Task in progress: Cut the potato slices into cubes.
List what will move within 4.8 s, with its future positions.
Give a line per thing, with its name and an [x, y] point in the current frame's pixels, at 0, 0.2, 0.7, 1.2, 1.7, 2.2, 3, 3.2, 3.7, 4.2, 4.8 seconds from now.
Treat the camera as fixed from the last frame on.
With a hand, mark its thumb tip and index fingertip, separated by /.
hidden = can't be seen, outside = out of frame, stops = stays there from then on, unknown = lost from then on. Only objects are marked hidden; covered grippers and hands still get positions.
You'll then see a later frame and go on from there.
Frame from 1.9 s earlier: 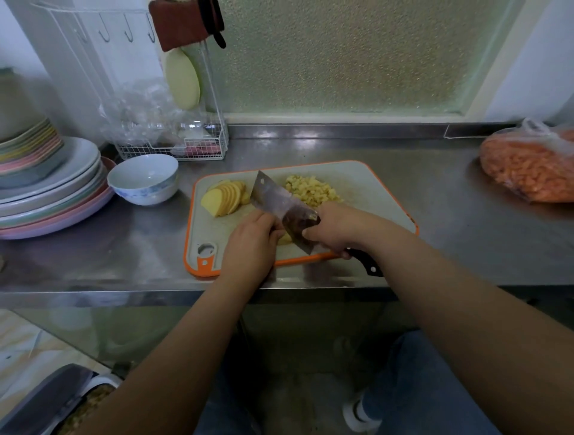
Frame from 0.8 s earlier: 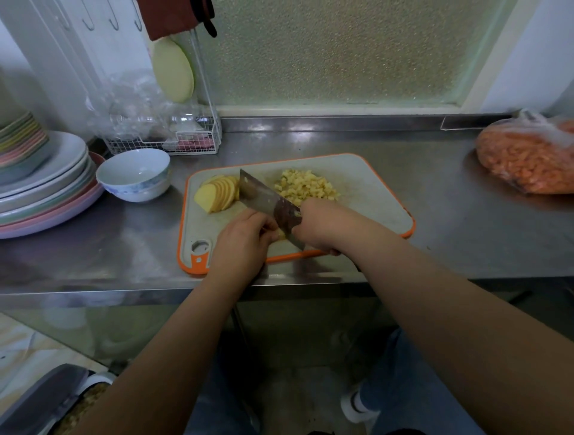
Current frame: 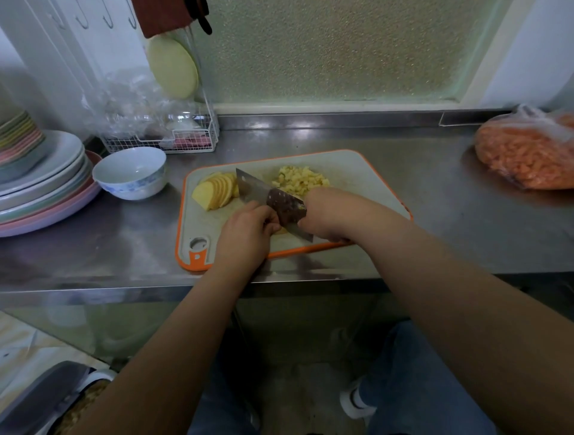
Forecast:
steel cleaver with black handle: [280, 204] [275, 203] [277, 202] [278, 203] [275, 206] [274, 204] [278, 209] [281, 205] [304, 179] [317, 176] [332, 173]
bunch of potato strips: [279, 230] [279, 230] [279, 230] [279, 230] [279, 230] [279, 230] [279, 230] [279, 230] [279, 230] [288, 227] [283, 218]
left hand: [275, 223]/[273, 224] [274, 223]/[273, 224] [272, 225]/[272, 225] [273, 226]/[269, 226] [269, 224]/[268, 227] [269, 224]/[267, 227] [302, 188]/[281, 195] [298, 191]/[284, 198] [276, 189]/[273, 186] [291, 242]/[308, 209] [292, 218]/[291, 202]
right hand: [306, 221]/[311, 224] [303, 222]/[306, 225] [295, 220]/[306, 222] [289, 219]/[300, 224] [302, 222]/[310, 230] [288, 221]/[302, 228] [283, 209]/[303, 191] [291, 208]/[309, 186] [325, 181]/[333, 201] unknown

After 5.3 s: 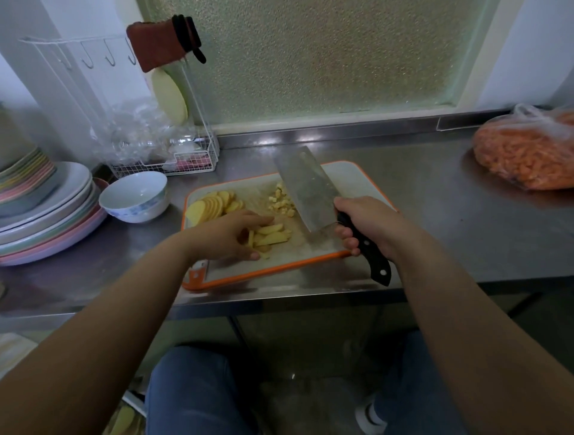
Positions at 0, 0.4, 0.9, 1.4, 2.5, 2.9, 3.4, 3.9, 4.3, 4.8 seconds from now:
steel cleaver with black handle: [314, 194] [309, 201] [304, 213] [297, 211] [294, 216] [295, 212] [282, 215] [286, 204] [281, 216] [284, 209]
bunch of potato strips: [268, 236] [275, 231] [281, 230] [275, 223] [261, 232] [254, 232] stops
left hand: [259, 255]/[275, 215] [278, 244]/[276, 214] [292, 240]/[285, 217] [286, 221]/[269, 214] [276, 240]/[272, 222] [275, 234]/[273, 225] [272, 233]/[267, 234] [275, 236]/[267, 226] [271, 236]/[265, 234] [271, 234]/[265, 231]
right hand: [333, 200]/[336, 216] [328, 198]/[335, 220] [318, 209]/[325, 217] [311, 208]/[318, 219] [309, 213]/[319, 225] [310, 222]/[320, 222] [301, 218]/[300, 219] [304, 217]/[308, 218] [304, 223]/[305, 226] [301, 222]/[304, 222]

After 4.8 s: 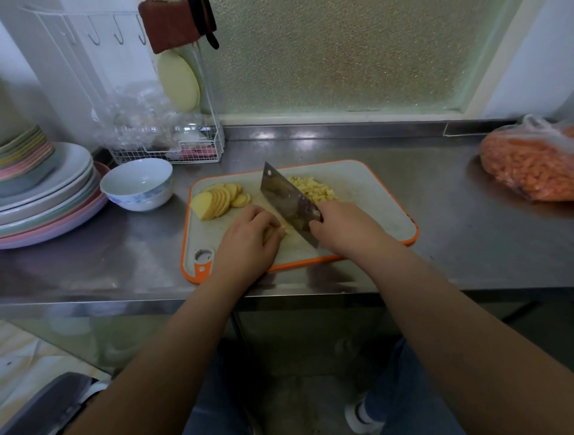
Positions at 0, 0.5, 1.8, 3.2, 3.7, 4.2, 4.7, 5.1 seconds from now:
steel cleaver with black handle: [296, 205] [287, 215] [280, 220] [296, 215] [295, 208] [295, 210] [288, 212] [294, 212]
left hand: [281, 230]/[275, 227] [278, 236]/[277, 233] [272, 238]/[273, 236] [286, 238]/[281, 229] [284, 228]/[283, 227] stops
right hand: [313, 220]/[315, 219] [311, 227]/[308, 225] [303, 230]/[300, 230] [318, 223]/[313, 222] [316, 215]/[318, 216] [311, 222]/[313, 223] [312, 221]/[309, 222] [308, 225]/[312, 225]

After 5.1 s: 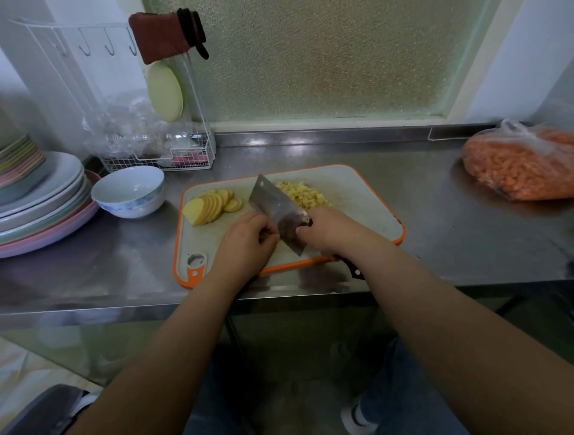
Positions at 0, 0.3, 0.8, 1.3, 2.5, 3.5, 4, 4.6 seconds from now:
steel cleaver with black handle: [284, 215] [282, 210] [273, 219] [276, 214] [270, 222] [295, 199] [279, 220] [278, 227]
bunch of potato strips: [274, 236] [274, 236] [274, 236] [274, 236] hidden [290, 223] hidden hidden
left hand: [275, 235]/[270, 235] [271, 234]/[266, 233] [268, 237]/[268, 237] [266, 237]/[265, 237] [262, 242]/[262, 241] [269, 238]/[275, 224] [246, 216]/[255, 208] [227, 214]/[231, 200]
right hand: [298, 228]/[303, 228] [300, 221]/[304, 225] [297, 229]/[293, 228] [298, 224]/[298, 226] [293, 234]/[291, 233] [312, 211]/[314, 221] [301, 229]/[304, 237] [299, 237]/[308, 238]

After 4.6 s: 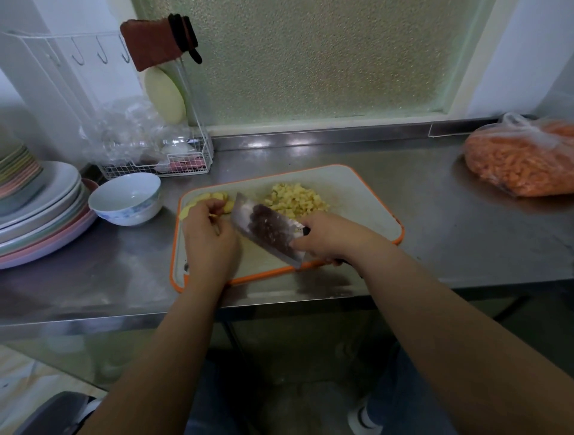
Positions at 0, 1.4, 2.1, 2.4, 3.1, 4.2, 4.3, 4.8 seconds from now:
steel cleaver with black handle: [274, 231] [334, 216] [362, 196] [351, 177] [290, 178] [267, 187] [267, 188] [281, 199]
small stack of potato slices: [188, 213] [188, 213] [188, 213] [188, 213] [206, 208] [206, 208] [208, 208] [237, 216]
pile of diced potato: [295, 201] hidden [330, 205] [326, 205] [293, 194] stops
left hand: [223, 220]/[227, 205] [344, 239]/[342, 188] [320, 183]/[311, 185] [305, 198]/[314, 190] [219, 207]/[210, 205] [218, 205]/[213, 199] [211, 204]/[210, 196] [225, 208]/[236, 196]
right hand: [296, 241]/[304, 242] [345, 222]/[363, 207] [387, 211]/[407, 209] [370, 200]/[389, 198] [314, 200]/[329, 198] [292, 208]/[306, 205] [291, 209]/[304, 205] [300, 208]/[302, 209]

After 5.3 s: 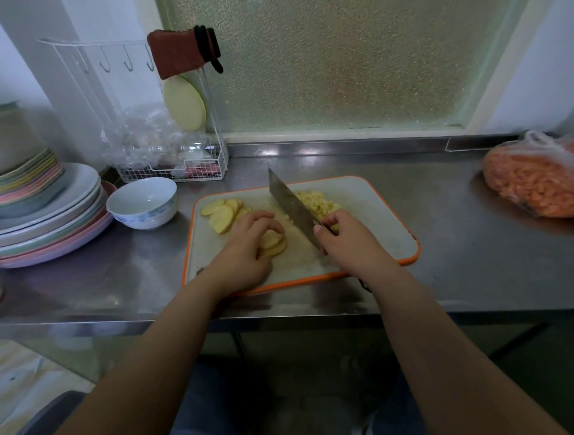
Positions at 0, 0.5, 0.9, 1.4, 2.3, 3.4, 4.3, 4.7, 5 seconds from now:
steel cleaver with black handle: [299, 213] [289, 221] [298, 228] [298, 231] [290, 221] [295, 225] [285, 226] [290, 226] [295, 219]
small stack of potato slices: [270, 242] [270, 243] [281, 247] stops
left hand: [263, 262]/[281, 236] [280, 257]/[261, 218] [289, 258]/[275, 239] [291, 251]/[277, 242] [285, 240]/[278, 241] [276, 236]/[275, 238] [277, 238]/[275, 238] stops
right hand: [314, 223]/[319, 226] [312, 218]/[316, 230] [315, 227]/[334, 244] [314, 228]/[324, 248] [316, 238]/[321, 240] [314, 241]/[322, 246] [318, 237]/[326, 247] [310, 246]/[320, 251] [316, 238]/[322, 243]

